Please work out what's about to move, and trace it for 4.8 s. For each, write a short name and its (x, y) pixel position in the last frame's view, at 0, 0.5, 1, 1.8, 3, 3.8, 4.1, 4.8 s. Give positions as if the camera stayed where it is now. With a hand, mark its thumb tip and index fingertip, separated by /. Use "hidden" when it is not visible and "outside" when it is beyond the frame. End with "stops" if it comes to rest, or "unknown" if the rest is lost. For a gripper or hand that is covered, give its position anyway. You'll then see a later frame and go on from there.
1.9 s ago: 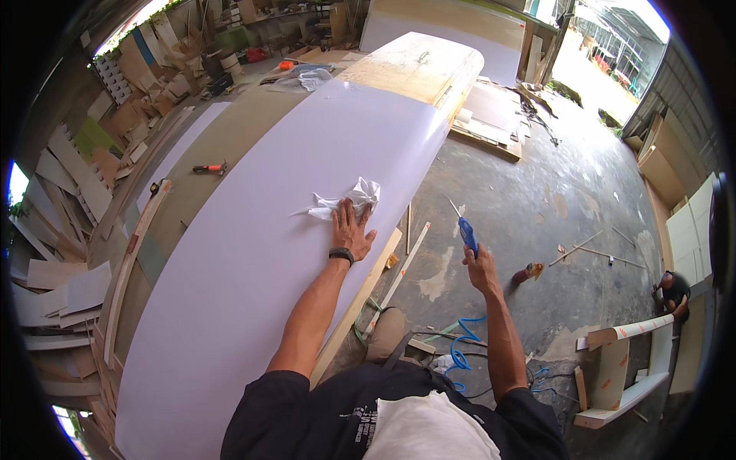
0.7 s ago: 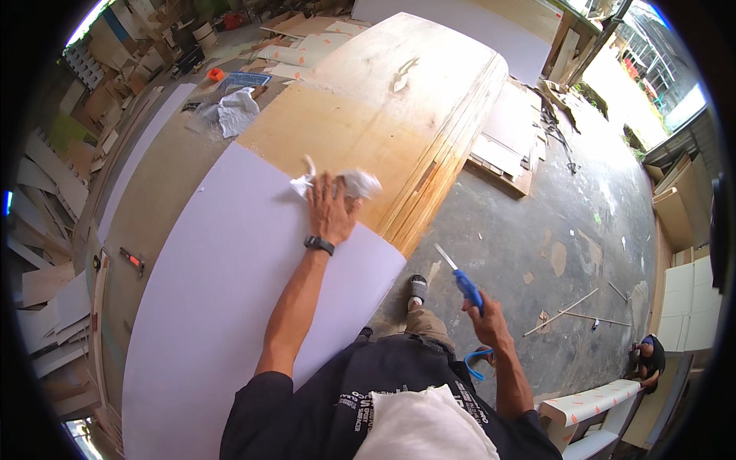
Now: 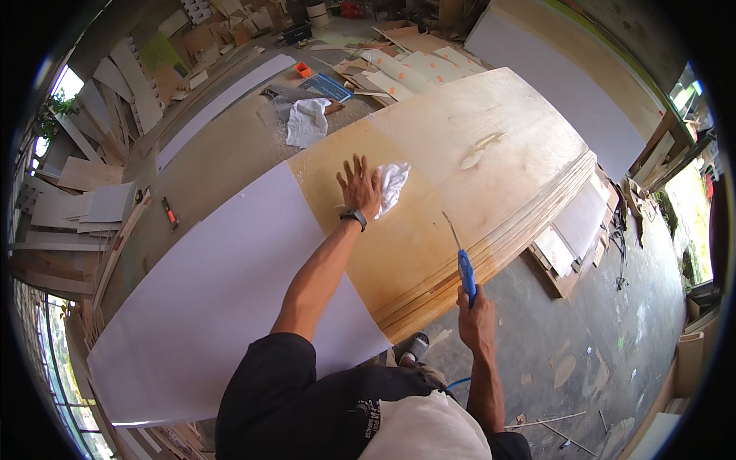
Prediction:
crumpled white wiping cloth: (390, 184) (436, 171) (411, 151) (326, 201) (308, 146) (390, 152) (266, 178) (213, 311)
blue air blow gun with coiled hose: (466, 273) (452, 250) (459, 250) (411, 285) (412, 246) (428, 203) (342, 202) (331, 279)
left hand: (384, 180)/(373, 164) (431, 172)/(436, 160) (416, 157)/(423, 150) (343, 224)/(349, 216) (322, 152)/(320, 143) (379, 162)/(383, 145) (277, 199)/(266, 182) (229, 322)/(213, 315)
right hand: (461, 293)/(465, 297) (453, 264)/(456, 268) (454, 266)/(456, 267) (414, 298)/(422, 298) (409, 264)/(415, 270) (420, 220)/(427, 231) (348, 214)/(363, 219) (333, 301)/(345, 304)

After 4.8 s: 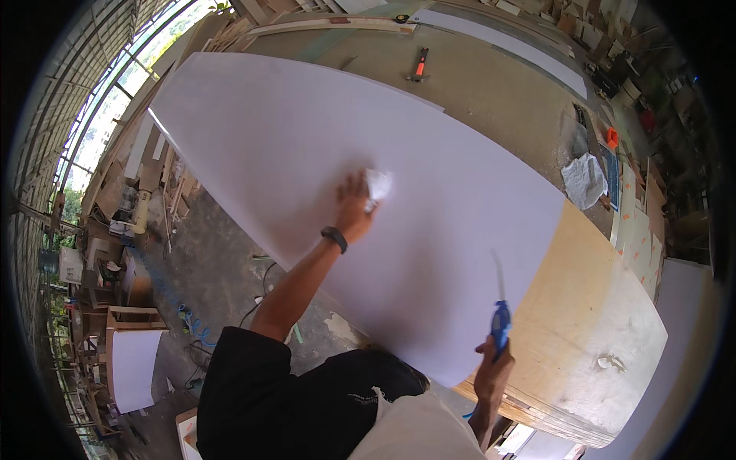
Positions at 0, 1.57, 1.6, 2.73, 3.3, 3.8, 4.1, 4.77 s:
crumpled white wiping cloth: (376, 186) (291, 160) stops
blue air blow gun with coiled hose: (500, 325) (544, 172) (544, 171) (571, 182) (515, 149) (392, 83) (456, 102) (336, 68)
left hand: (376, 211)/(371, 188) (292, 178)/(283, 156) (292, 178)/(283, 155) (290, 180)/(283, 156) (296, 182)/(286, 157) stops
right hand: (484, 340)/(480, 346) (536, 188)/(540, 185) (536, 188)/(540, 186) (564, 185)/(556, 203) (514, 155)/(514, 172) (387, 91)/(394, 108) (448, 110)/(452, 122) (332, 72)/(333, 84)

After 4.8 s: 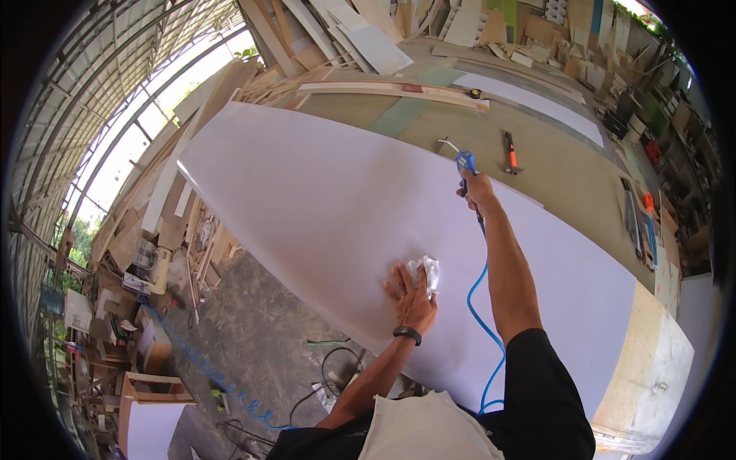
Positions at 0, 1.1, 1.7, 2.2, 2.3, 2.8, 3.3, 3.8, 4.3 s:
crumpled white wiping cloth: (424, 273) (423, 271) (429, 272) (544, 371) (542, 387) (588, 417) (659, 334) (663, 378) (622, 453)
blue air blow gun with coiled hose: (466, 164) (558, 208) (633, 325) (609, 415) (587, 433) outside outside outside hidden
left hand: (431, 293)/(418, 265) (428, 293)/(415, 264) (430, 296)/(424, 267) (523, 381)/(545, 360) (523, 396)/(546, 376) (580, 418)/(598, 405) (656, 344)/(656, 331) (656, 390)/(660, 380) (616, 453)/(625, 452)
right hand: (462, 168)/(461, 183) (552, 212)/(547, 224) (621, 327)/(612, 338) (596, 419)/(585, 424) (581, 439)/(569, 443) outside outside outside unknown

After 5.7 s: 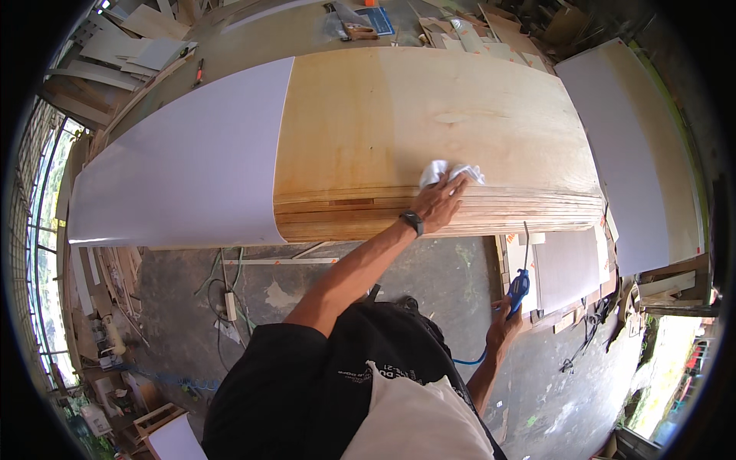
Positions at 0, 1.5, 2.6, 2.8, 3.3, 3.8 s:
crumpled white wiping cloth: (450, 175) (439, 303) (189, 195) (153, 213) (118, 219) (121, 213)
blue air blow gun with coiled hose: (519, 290) (463, 296) (285, 244) (253, 241) (198, 229) (158, 215)
left hand: (460, 204)/(464, 184) (418, 295)/(428, 293) (209, 214)/(199, 200) (181, 209)/(170, 201) (135, 215)/(128, 210) (133, 220)/(128, 212)
right hand: (507, 297)/(502, 301) (463, 307)/(466, 309) (282, 259)/(293, 260) (251, 254)/(262, 253) (195, 239)/(205, 241) (154, 225)/(161, 227)

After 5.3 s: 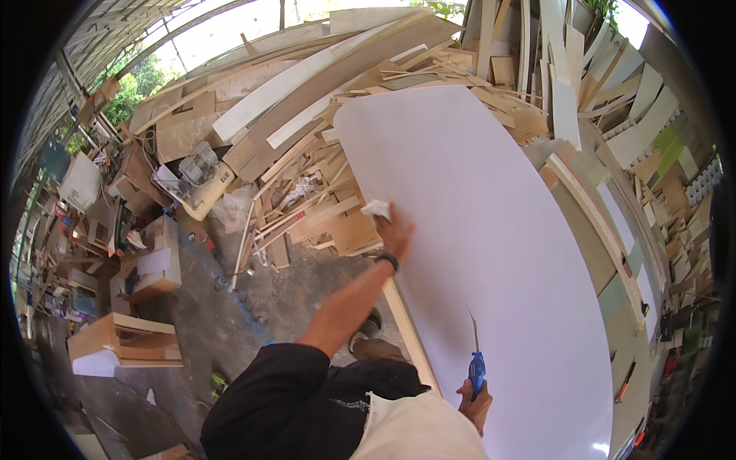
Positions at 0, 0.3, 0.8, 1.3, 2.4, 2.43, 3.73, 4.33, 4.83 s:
crumpled white wiping cloth: (377, 210) (448, 248) (383, 120) (526, 193) (534, 262) (530, 260) (227, 409) (293, 436) (265, 421)
blue air blow gun with coiled hose: (476, 373) (470, 322) (464, 288) (445, 310) (260, 342) (257, 344) (251, 431) (223, 430) (208, 369)
left hand: (418, 229)/(397, 207) (435, 270)/(448, 259) (408, 151)/(401, 131) (506, 206)/(518, 197) (515, 262)/(524, 265) (515, 257)/(522, 262) (242, 429)/(234, 417) (296, 451)/(291, 443) (265, 434)/(263, 429)
right hand: (467, 381)/(466, 386) (459, 331)/(460, 340) (452, 289)/(450, 300) (431, 299)/(425, 310) (262, 327)/(253, 340) (256, 329)/(247, 342) (228, 399)/(233, 403) (213, 410)/(214, 404) (207, 356)/(206, 351)

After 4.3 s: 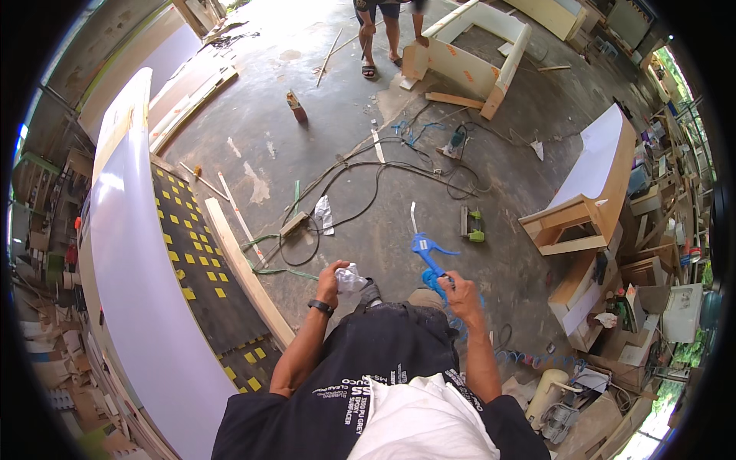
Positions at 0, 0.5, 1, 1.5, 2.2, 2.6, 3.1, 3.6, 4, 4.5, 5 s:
crumpled white wiping cloth: (350, 278) (386, 280) (412, 262) (474, 154) (610, 351) (586, 366) (440, 253) (373, 303) (398, 310) (453, 236) (513, 218)
blue air blow gun with coiled hose: (425, 250) (477, 283) (486, 310) (486, 292) (489, 294) (482, 290) (489, 299) (518, 324) (570, 328) (546, 321) (589, 300)
left hand: (339, 261)/(350, 264) (380, 262)/(386, 263) (408, 249)/(412, 243) (473, 140)/(465, 121) (584, 424)/(601, 404) (535, 435)/(558, 412) (437, 254)/(427, 255) (366, 295)/(361, 300) (397, 303)/(389, 305) (454, 232)/(445, 236) (511, 213)/(505, 212)
right hand: (441, 279)/(446, 278) (480, 301)/(484, 302) (481, 321)/(481, 325) (484, 306)/(485, 308) (486, 308)/(487, 309) (478, 306)/(481, 306) (486, 312)/(487, 317) (519, 333)/(519, 341) (573, 337)/(567, 346) (554, 332)/(553, 337) (586, 314)/(582, 315)

